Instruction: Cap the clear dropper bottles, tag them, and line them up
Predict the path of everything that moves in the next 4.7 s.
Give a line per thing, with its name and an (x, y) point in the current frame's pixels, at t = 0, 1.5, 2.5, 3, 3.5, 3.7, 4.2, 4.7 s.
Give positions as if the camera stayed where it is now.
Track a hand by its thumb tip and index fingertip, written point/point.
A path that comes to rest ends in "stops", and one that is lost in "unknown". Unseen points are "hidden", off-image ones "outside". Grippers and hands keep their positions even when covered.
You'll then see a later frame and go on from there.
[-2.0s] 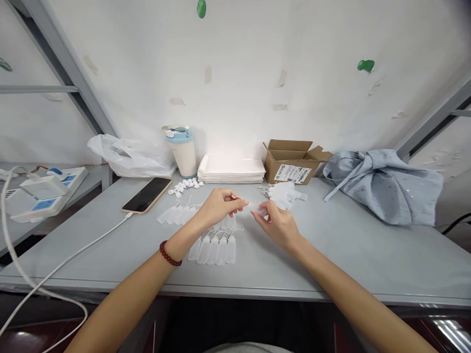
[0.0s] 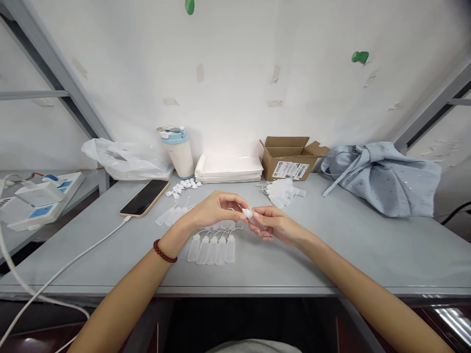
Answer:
clear dropper bottle: (257, 219) (258, 213) (259, 208) (259, 202) stops
white dropper cap with thin tether: (247, 213) (249, 212) (250, 209) (249, 203) (246, 205) (248, 206) stops
left hand: (248, 217)/(251, 212) (255, 212)/(245, 216) (254, 209)/(247, 222) (253, 203)/(246, 213) (253, 202)/(246, 218) (253, 207)/(246, 221) (255, 207)/(250, 217) (255, 205)/(245, 222)
right hand: (252, 214)/(250, 225) (248, 215)/(251, 216) (254, 207)/(252, 212) (257, 201)/(254, 202) (258, 202)/(256, 204) (260, 199)/(260, 206) (260, 199)/(257, 200) (261, 200)/(256, 199)

